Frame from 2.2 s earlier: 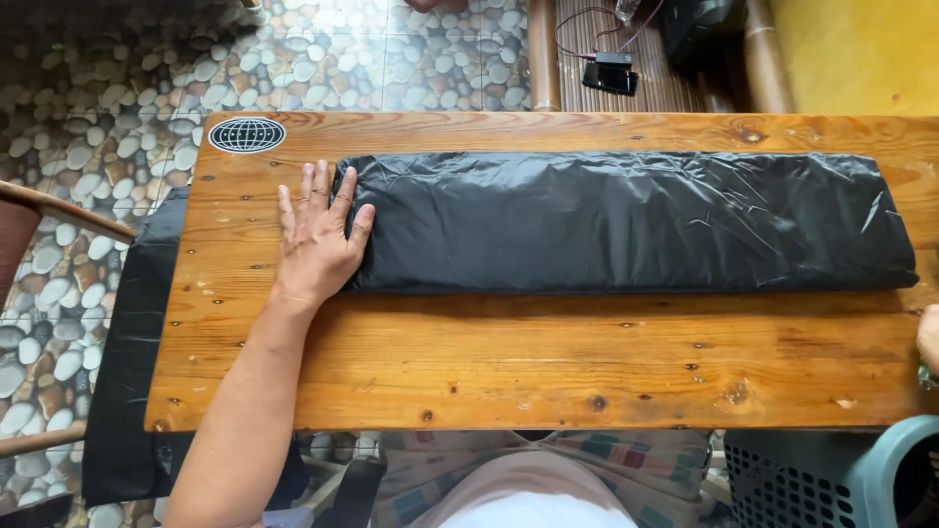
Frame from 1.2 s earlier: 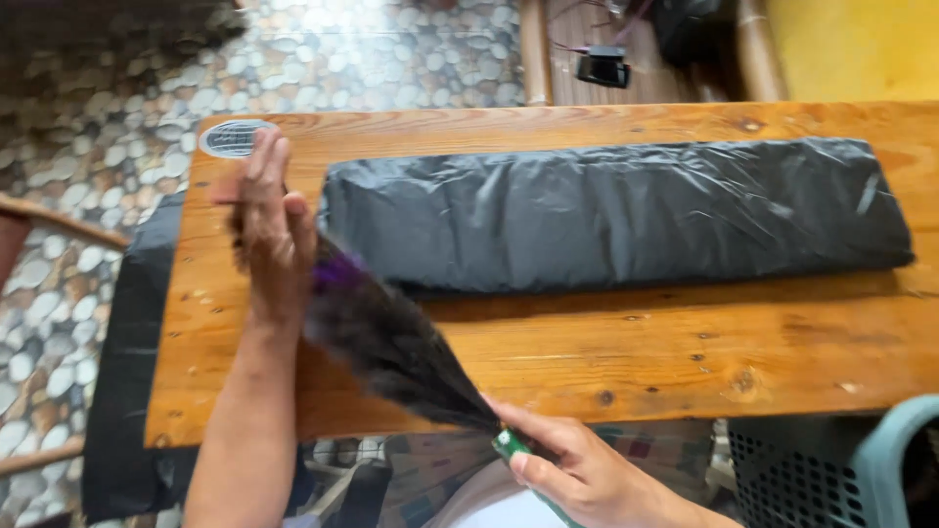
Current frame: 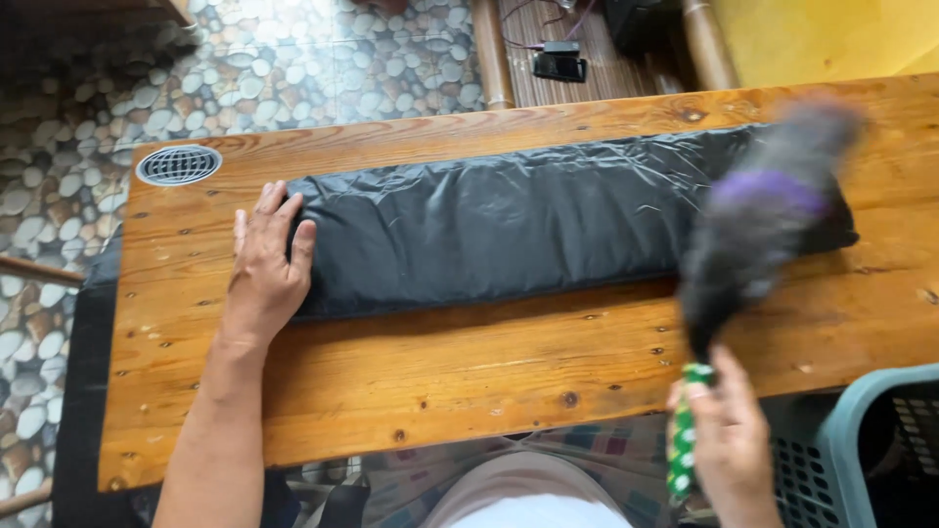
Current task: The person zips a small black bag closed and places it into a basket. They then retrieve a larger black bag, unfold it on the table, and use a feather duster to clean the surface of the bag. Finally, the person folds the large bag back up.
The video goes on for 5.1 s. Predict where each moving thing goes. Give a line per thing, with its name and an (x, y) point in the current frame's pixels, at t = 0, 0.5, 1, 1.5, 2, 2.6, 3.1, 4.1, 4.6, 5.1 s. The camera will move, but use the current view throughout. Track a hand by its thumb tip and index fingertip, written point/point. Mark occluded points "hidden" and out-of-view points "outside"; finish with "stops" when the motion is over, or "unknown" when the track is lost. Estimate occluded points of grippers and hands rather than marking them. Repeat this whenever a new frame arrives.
feather duster with green handle: (744, 249) (326, 357) (411, 296) (590, 261) (476, 299) (902, 136) hidden hidden (915, 157) (915, 157)
left hand: (308, 230)/(300, 196) (204, 231)/(216, 170) (177, 242)/(204, 176) (367, 268)/(345, 208) (381, 261)/(347, 201) (377, 263)/(348, 204) (390, 246)/(352, 179) (326, 215)/(286, 176) (313, 221)/(270, 217) (304, 220)/(286, 222)
right hand: (686, 395)/(699, 347) (470, 461)/(445, 403) (468, 450)/(451, 388) (673, 395)/(666, 348) (597, 419)/(582, 370) (879, 237)/(886, 227) (832, 164)/(869, 133) (719, 173)/(721, 144) (804, 229)/(799, 268) (748, 233)/(729, 246)

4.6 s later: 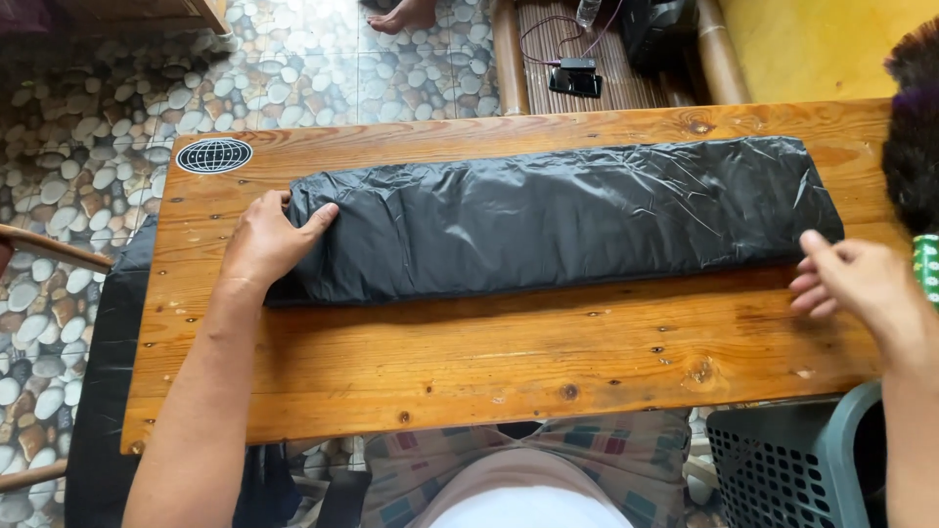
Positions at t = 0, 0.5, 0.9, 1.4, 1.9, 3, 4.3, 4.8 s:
large black bag: (555, 220) (553, 224) (555, 224) (575, 220) (611, 199) (673, 107) (528, 210) (529, 209)
left hand: (333, 208)/(293, 204) (325, 206)/(308, 208) (326, 213)/(317, 201) (348, 210)/(339, 192) (406, 196)/(329, 134) (698, 88)/outside (274, 237)/(257, 238) (318, 229)/(287, 179)
right hand: (804, 236)/(800, 275) (749, 238)/(731, 251) (740, 215)/(742, 214) (732, 195)/(745, 185) (805, 158)/(835, 140) (536, 276)/(598, 227) (678, 241)/(680, 199) unknown

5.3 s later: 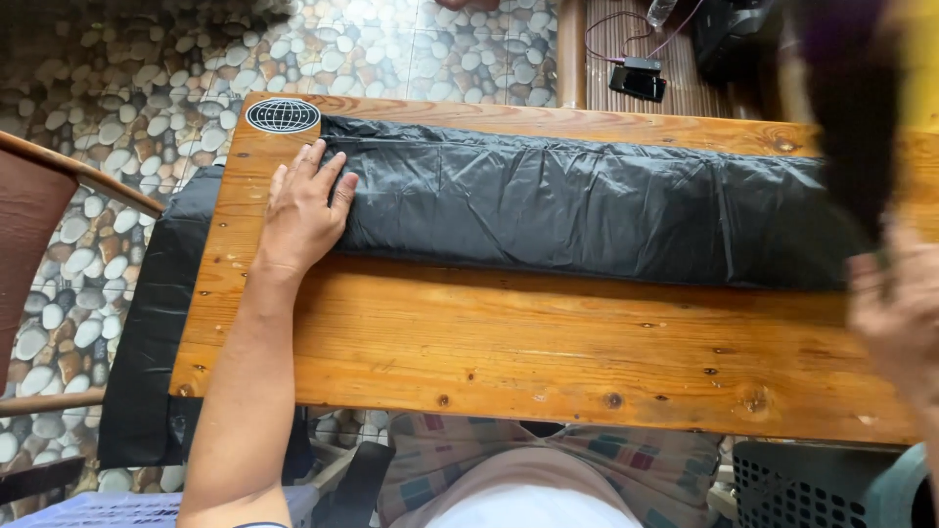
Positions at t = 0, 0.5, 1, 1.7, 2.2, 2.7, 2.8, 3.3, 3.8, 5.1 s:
feather duster with green handle: (765, 205) (501, 191) (624, 232) (915, 209) (548, 239) outside outside outside outside hidden
left hand: (356, 180)/(346, 157) (298, 164)/(313, 130) (352, 189)/(331, 160) (351, 185)/(334, 161) (345, 183)/(332, 159) (352, 187)/(333, 158) (353, 186)/(330, 153) (372, 179)/(340, 144) (421, 182)/(391, 128) (380, 159)/(380, 138)

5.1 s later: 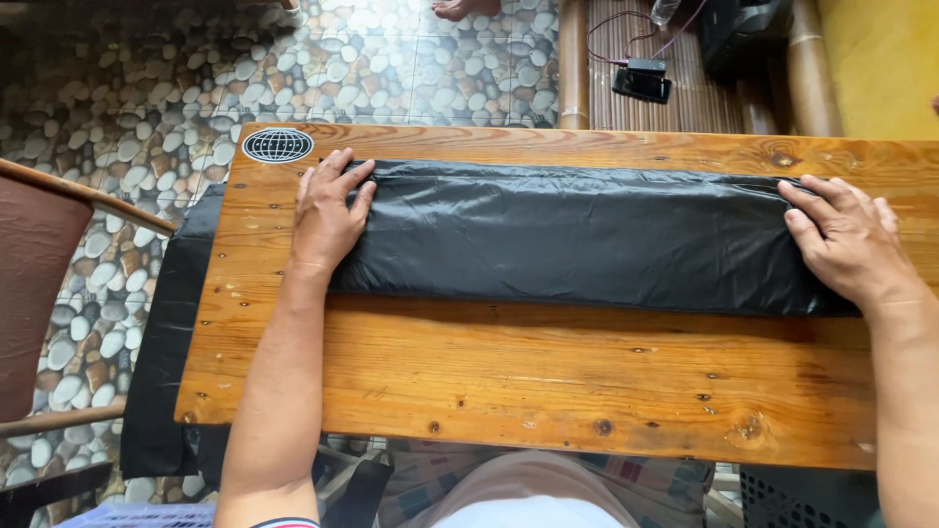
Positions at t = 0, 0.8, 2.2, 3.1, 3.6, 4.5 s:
large black bag: (594, 238) (579, 243) (579, 243) (566, 246) (573, 242) (595, 250)
left hand: (372, 185)/(372, 164) (375, 188)/(375, 167) (405, 214)/(405, 183) (348, 257)/(332, 257) (384, 251)/(346, 236) (392, 276)/(401, 229)
right hand: (789, 217)/(781, 188) (400, 235)/(414, 188) (402, 233)/(407, 189) (384, 242)/(392, 202) (388, 243)/(393, 202) (431, 157)/(440, 151)

